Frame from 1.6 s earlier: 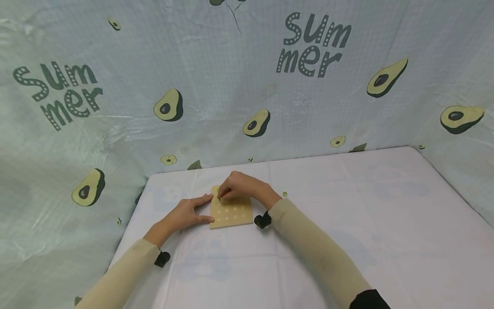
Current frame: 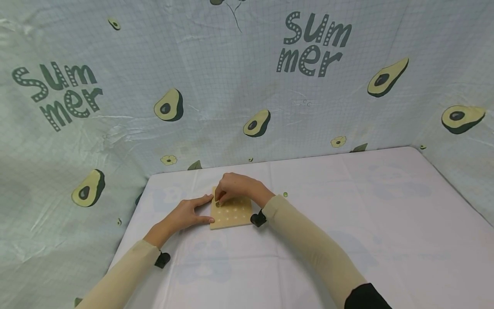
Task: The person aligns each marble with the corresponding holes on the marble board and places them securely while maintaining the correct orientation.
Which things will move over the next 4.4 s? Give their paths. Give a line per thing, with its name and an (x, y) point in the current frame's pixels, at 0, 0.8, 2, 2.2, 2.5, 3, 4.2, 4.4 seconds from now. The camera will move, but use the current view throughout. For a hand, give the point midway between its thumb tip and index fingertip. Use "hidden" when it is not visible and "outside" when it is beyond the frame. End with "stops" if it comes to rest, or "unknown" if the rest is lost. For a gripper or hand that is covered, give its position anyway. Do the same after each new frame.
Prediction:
yellow-green glass marble: (286, 194) hidden (285, 195) (284, 196) (282, 195) (271, 192) (245, 196) (242, 197)
right hand: (215, 204) (231, 193) (283, 197) (282, 197) (279, 196) (268, 194) (242, 198) (239, 199)

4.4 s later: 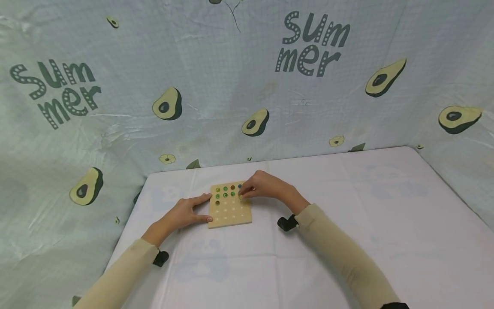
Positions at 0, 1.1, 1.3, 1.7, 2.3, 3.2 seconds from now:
yellow-green glass marble: (241, 196) (226, 200) stops
right hand: (238, 198) (223, 201) stops

